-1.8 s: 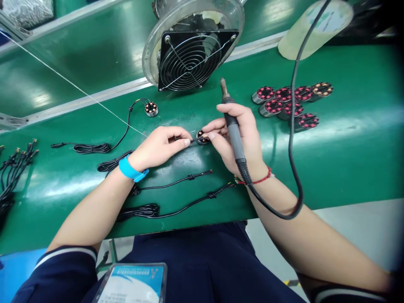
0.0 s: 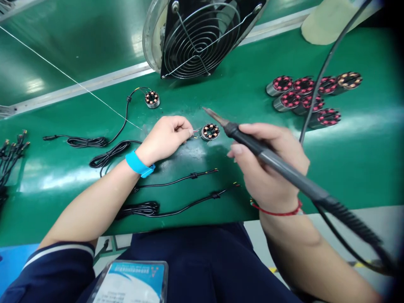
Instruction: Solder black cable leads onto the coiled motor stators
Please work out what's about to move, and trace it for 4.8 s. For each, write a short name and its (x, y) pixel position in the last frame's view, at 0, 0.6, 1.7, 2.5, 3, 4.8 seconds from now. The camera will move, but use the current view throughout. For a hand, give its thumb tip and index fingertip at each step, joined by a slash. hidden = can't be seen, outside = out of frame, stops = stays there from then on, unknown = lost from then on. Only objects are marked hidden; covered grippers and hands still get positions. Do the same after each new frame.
soldering iron: (278, 164) (282, 171) (243, 137) (219, 131) (280, 181) (283, 166)
solder wire: (85, 88) (102, 101) (96, 99) (88, 89) (96, 98) (97, 99)
copper-coil stator: (210, 132) (210, 132) (209, 133) (200, 133) (210, 134) (210, 134)
right hand: (236, 145)/(239, 129) (235, 153)/(238, 146) (214, 133)/(207, 112) (202, 134)/(195, 111) (236, 153)/(243, 138) (231, 150)/(237, 127)

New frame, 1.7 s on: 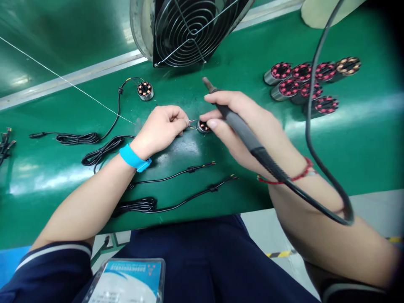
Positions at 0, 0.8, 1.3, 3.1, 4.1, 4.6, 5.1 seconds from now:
soldering iron: (240, 128) (216, 123) (279, 171) (282, 155) (223, 121) (219, 124) (219, 125)
solder wire: (82, 91) (72, 79) (81, 90) (84, 90) (75, 84) (76, 71) (84, 67)
copper-coil stator: (205, 125) (196, 126) (206, 126) stops
left hand: (184, 124)/(187, 129) (185, 127)/(185, 133) (184, 127)/(185, 133) (183, 124)/(184, 130) (181, 121)/(183, 121) (186, 121)/(185, 124) (184, 128)/(187, 132)
right hand: (210, 125)/(202, 102) (198, 126)/(189, 102) (233, 144)/(240, 128) (228, 141)/(233, 117) (201, 126)/(196, 99) (198, 128)/(192, 102) (198, 128)/(195, 100)

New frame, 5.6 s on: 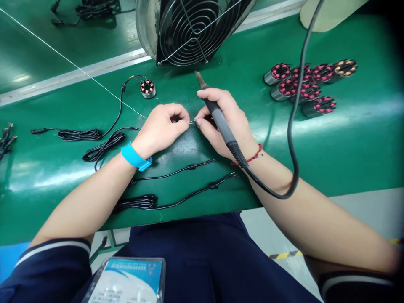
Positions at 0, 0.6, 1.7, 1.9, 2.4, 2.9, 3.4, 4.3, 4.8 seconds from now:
soldering iron: (220, 122) (286, 162) (278, 143) (276, 139) (220, 120) (216, 125) (222, 122) (224, 126) (268, 135)
solder wire: (88, 77) (94, 80) (99, 83) (97, 82) (87, 74) (83, 72) (91, 56) (85, 72) (89, 74)
right hand: (198, 122)/(193, 97) (235, 142)/(239, 129) unknown

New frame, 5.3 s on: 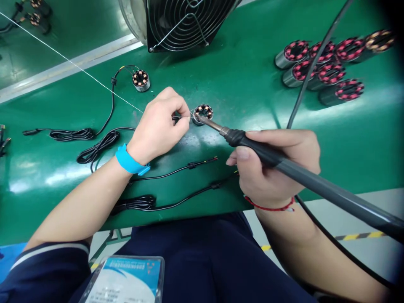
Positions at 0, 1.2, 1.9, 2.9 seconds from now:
soldering iron: (297, 172) (293, 133) (217, 116) (207, 123)
solder wire: (85, 72) (87, 75) (78, 69) (58, 71)
right hand: (232, 151)/(243, 138) (230, 119)/(223, 89) (198, 118)/(189, 93) (194, 124)/(184, 97)

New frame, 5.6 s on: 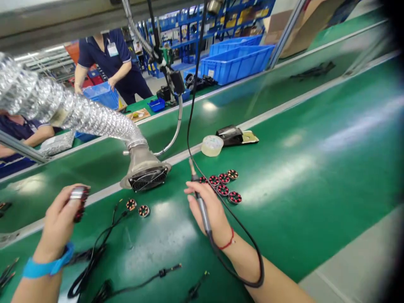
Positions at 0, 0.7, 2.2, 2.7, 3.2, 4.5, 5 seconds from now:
soldering iron: (202, 206) (219, 209) (205, 211) (202, 215) (201, 218) (199, 218) (198, 212)
solder wire: hidden hidden hidden hidden hidden (54, 197) (39, 192)
copper-coil stator with attached black cable: (131, 205) (131, 205) (126, 168) (65, 219) stops
bundled black cable: (87, 271) (87, 271) (87, 271) (87, 271) (103, 224) (29, 213) (29, 213)
bunch of coiled stators: (79, 203) (205, 198) stops
left hand: (80, 198)/(91, 184) (168, 208)/(162, 202) (138, 165)/(132, 159) (72, 222)/(71, 219) (114, 224)/(107, 207) (60, 217)/(53, 210) (64, 211)/(63, 210)
right hand: (194, 195)/(187, 184) (202, 200)/(202, 186) (188, 207)/(189, 194) (186, 214)/(186, 199) (183, 214)/(184, 199) (180, 213)/(183, 198) (183, 205)/(183, 194)

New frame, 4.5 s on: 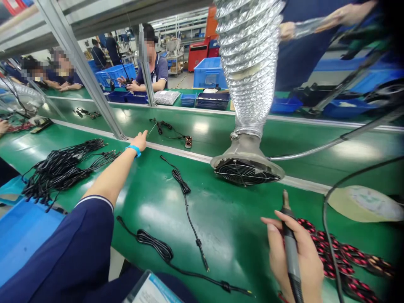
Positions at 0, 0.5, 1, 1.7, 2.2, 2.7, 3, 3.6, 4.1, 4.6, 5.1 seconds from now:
soldering iron: (290, 248) (287, 241) (260, 247) outside outside outside outside outside outside (278, 248) (243, 233)
solder wire: (152, 128) (151, 118) (193, 151) (166, 140) (161, 144) (164, 149) (142, 166) (144, 171) (139, 171) (154, 166) (172, 148)
bundled black cable: (181, 181) (181, 181) (181, 181) (181, 181) (182, 176) (175, 194) (164, 218) (170, 222) (163, 217) (147, 199) (147, 199)
bundled black cable: (155, 245) (155, 245) (155, 245) (155, 245) (155, 245) (155, 245) (155, 245) (155, 245) (156, 224) (138, 204) (138, 204)
red-coil stator: (292, 248) (292, 248) (292, 248) (292, 248) (292, 248) (292, 248) (292, 248) (292, 248) (292, 248) (261, 237) (230, 228)
left hand: (149, 142)/(147, 135) (155, 141)/(153, 140) (231, 236)/(231, 248) (206, 210)/(202, 214) (177, 196)/(185, 190) (174, 196)/(173, 191) (162, 223)/(158, 215) (167, 227)/(163, 219) (155, 225)/(160, 213) (170, 201)/(164, 205) (214, 221)/(217, 215)
right hand: (268, 223)/(273, 213) (271, 219)/(273, 210) (237, 232)/(242, 215) outside unknown

